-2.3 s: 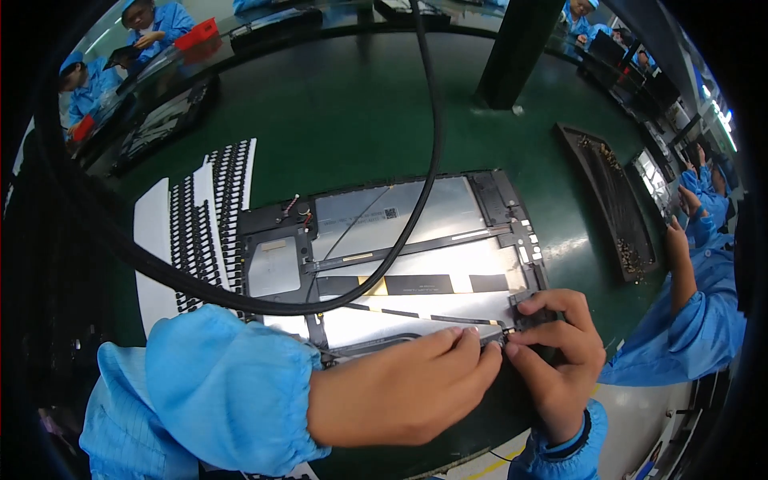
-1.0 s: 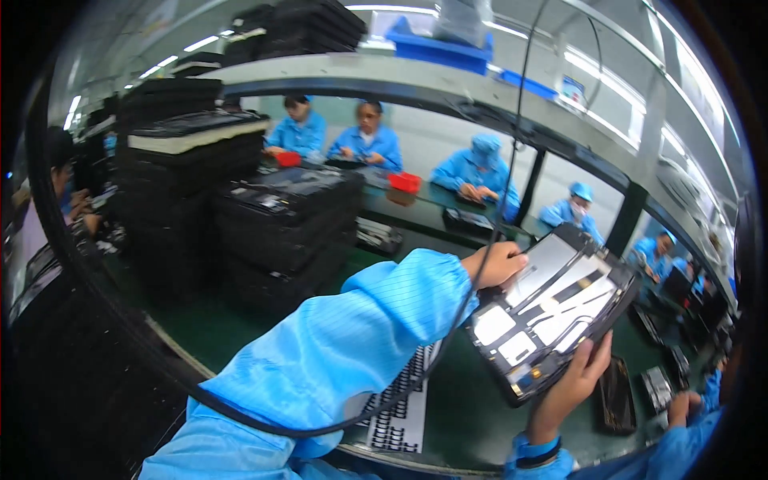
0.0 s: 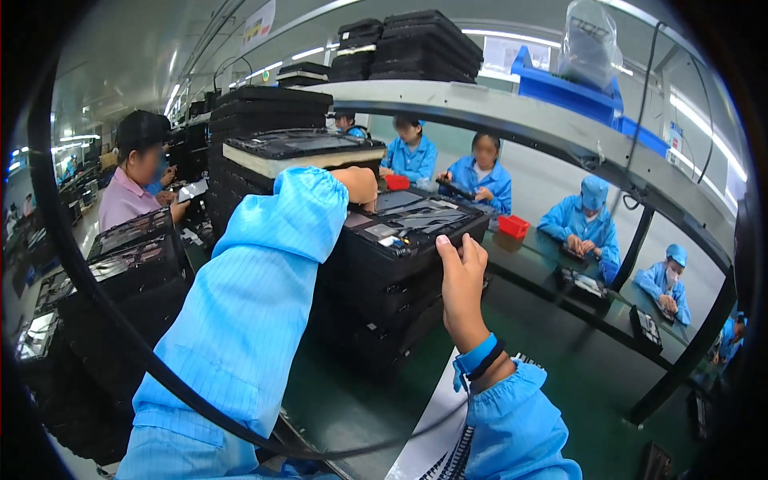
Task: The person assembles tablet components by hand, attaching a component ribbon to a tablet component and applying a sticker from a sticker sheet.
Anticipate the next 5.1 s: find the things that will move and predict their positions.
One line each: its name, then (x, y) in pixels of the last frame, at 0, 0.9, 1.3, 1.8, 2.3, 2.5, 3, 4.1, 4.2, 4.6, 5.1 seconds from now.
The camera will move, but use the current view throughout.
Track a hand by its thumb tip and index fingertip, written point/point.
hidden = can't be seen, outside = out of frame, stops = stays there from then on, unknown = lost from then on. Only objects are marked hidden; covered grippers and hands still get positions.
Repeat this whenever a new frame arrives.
open tablet assembly with silver panels: (408, 220) (389, 246) (389, 246) (408, 220) (404, 218) (411, 221) (418, 210) (444, 207) (445, 206) (434, 208) (421, 198)
stack of tablets in black foam trays: (390, 294) (390, 294) (390, 294) (400, 277) (396, 284) (404, 278) (419, 249) (445, 244) (445, 243) (436, 243) (417, 231)
open tablet assembly with silver panels: hidden hidden hidden (523, 314) (528, 310) (528, 310) (559, 337) (531, 320) (531, 321) (524, 319) (495, 297)
left hand: (368, 198)/(363, 209) (323, 358)/(302, 322) (338, 367)/(315, 316) (376, 355)/(338, 294) unknown
right hand: (441, 237)/(463, 235) (452, 290)/(451, 286) (482, 301)/(484, 297) (555, 342)/(554, 335) (473, 299)/(474, 281) (469, 302)/(468, 289) (513, 322)/(519, 315) (481, 313)/(498, 297) (476, 311)/(496, 298) (469, 308)/(489, 297) (488, 301)/(502, 289)

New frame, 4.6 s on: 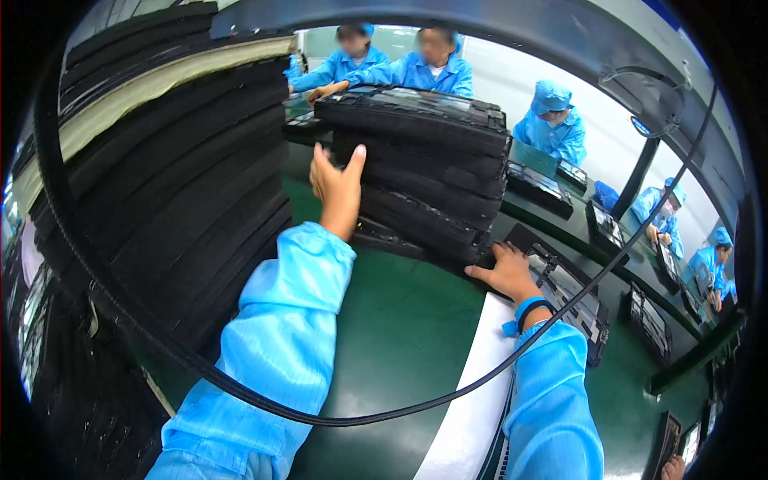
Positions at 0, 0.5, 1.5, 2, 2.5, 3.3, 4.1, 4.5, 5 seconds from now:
open tablet assembly with silver panels: (414, 106) (383, 84) (383, 84) (383, 84) (383, 84) (383, 84) hidden hidden hidden
stack of tablets in black foam trays: (420, 180) (390, 168) stops
open tablet assembly with silver panels: (560, 292) (522, 263) (526, 261) (598, 251) (645, 427) (608, 470) (608, 470) (598, 474) (596, 474)
left hand: (362, 151)/(318, 145) (406, 252)/(407, 224) (501, 239)/(473, 222) (545, 226)/(525, 202) outside/(548, 479) outside/(512, 461) (491, 479)/(514, 456) outside outside
right hand: (469, 273)/(492, 247) (509, 270)/(521, 241) (554, 283)/(567, 294) (656, 290)/(654, 289) unknown

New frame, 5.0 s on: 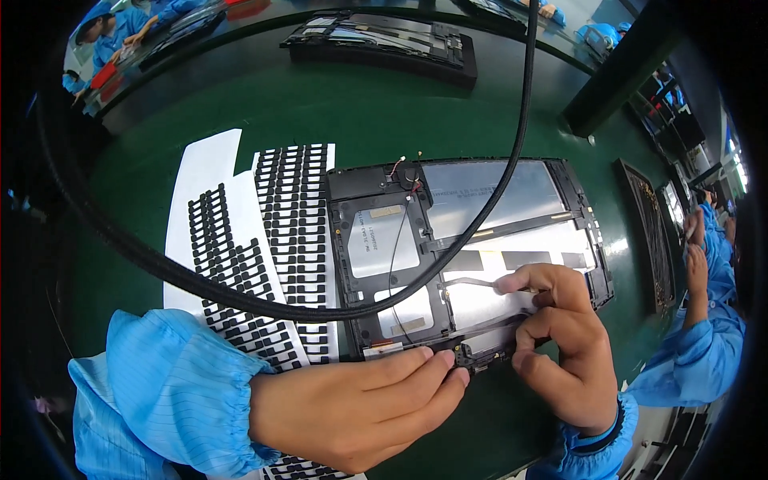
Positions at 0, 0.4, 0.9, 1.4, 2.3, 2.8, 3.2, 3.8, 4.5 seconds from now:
open tablet assembly with silver panels: (466, 258) (465, 260) (458, 249) (511, 264) (511, 264) (501, 235) (494, 234) (497, 238) (478, 234)
left hand: (414, 408)/(435, 385) (442, 407)/(466, 379) (443, 397)/(467, 365) (278, 328)/(256, 265) (355, 390)/(365, 358) (513, 373)/(531, 345) (510, 374)/(530, 345) (537, 361)/(561, 328) (531, 357)/(555, 325)
right hand: (525, 365)/(527, 360) (532, 370)/(533, 354) (520, 367)/(525, 356) (322, 249)/(334, 247) (636, 303)/(632, 307) (586, 316)/(589, 315) (582, 315)/(588, 314) (592, 321)/(598, 309) (578, 316)/(588, 308)

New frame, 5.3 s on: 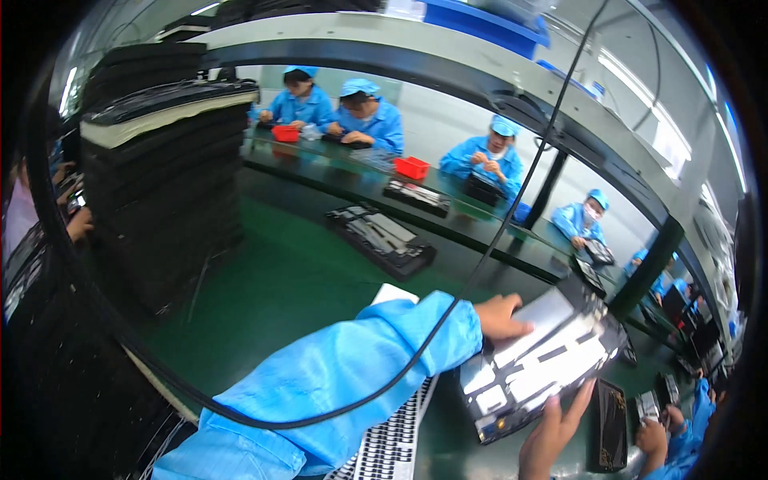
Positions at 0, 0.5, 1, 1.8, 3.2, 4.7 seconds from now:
open tablet assembly with silver panels: (542, 358) (290, 296) (297, 293) stops
open tablet assembly with silver panels: (380, 236) (380, 236) (363, 238) (433, 224) (510, 389) (490, 401)
left hand: (533, 331)/(516, 306) (267, 260)/(261, 278) (319, 211)/(310, 200) (385, 223)/(354, 193) (402, 392)/(412, 366) (461, 452)/(476, 443)
right hand: (556, 400)/(583, 379) (315, 310)/(329, 285) (410, 267)/(412, 270) (488, 238)/(500, 237) (422, 355)/(432, 361) (505, 448)/(511, 445)

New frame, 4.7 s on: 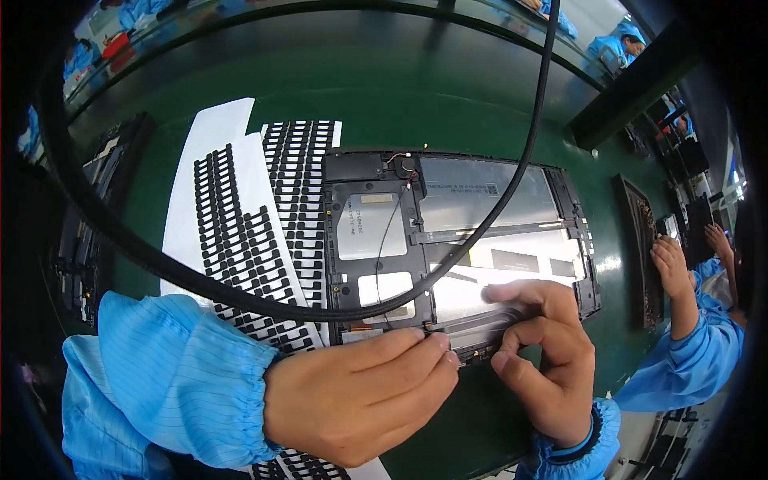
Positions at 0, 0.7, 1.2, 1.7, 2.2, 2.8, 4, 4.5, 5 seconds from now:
open tablet assembly with silver panels: (456, 250) (454, 250) (456, 248) (474, 249) (474, 249) (474, 249) (474, 249) (471, 241) (479, 238)
white sheet of black stickers: (252, 276) (252, 276) (252, 276) (276, 339) (292, 341) (300, 332) (290, 335) (208, 198) (208, 198)
left hand: (407, 396)/(435, 374) (422, 395)/(447, 375) (431, 402)/(453, 376) (306, 438)/(339, 413) (307, 429)/(328, 382) (307, 425)/(331, 378) (313, 437)/(347, 405) (484, 377)/(510, 352) (495, 376)/(512, 353)
right hand: (498, 364)/(509, 359) (499, 372)/(508, 354) (507, 368)/(510, 354) (436, 432)/(436, 419) (367, 425)/(377, 426) (360, 432)/(377, 432) (490, 445)/(494, 445) (573, 341)/(571, 338) (569, 342)/(570, 340)

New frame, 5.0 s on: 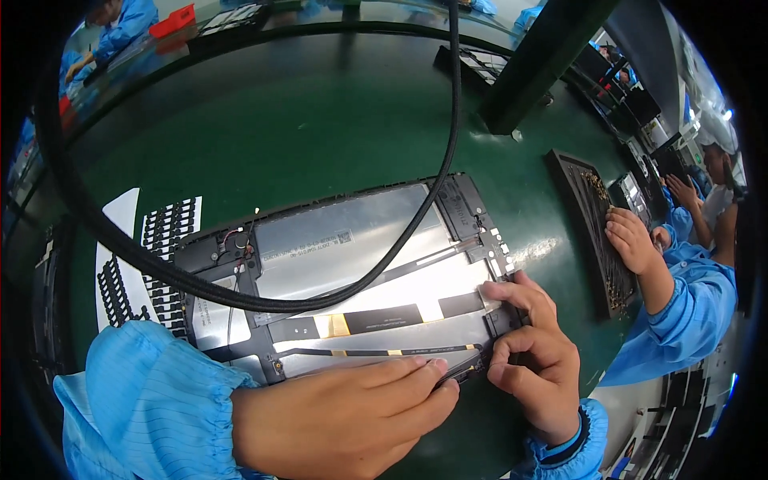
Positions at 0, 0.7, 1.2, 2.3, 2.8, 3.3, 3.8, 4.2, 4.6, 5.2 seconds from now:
open tablet assembly with silver panels: (354, 288) (361, 290) (358, 285) (365, 290) (365, 290) (365, 290) (365, 290) (365, 290) (376, 281) (395, 274)
left hand: (395, 431)/(415, 404) (455, 434)/(475, 393) (446, 438)/(470, 393) unknown
right hand: (494, 377)/(496, 373) (498, 379)/(504, 362) (492, 376)/(499, 360) outside unknown

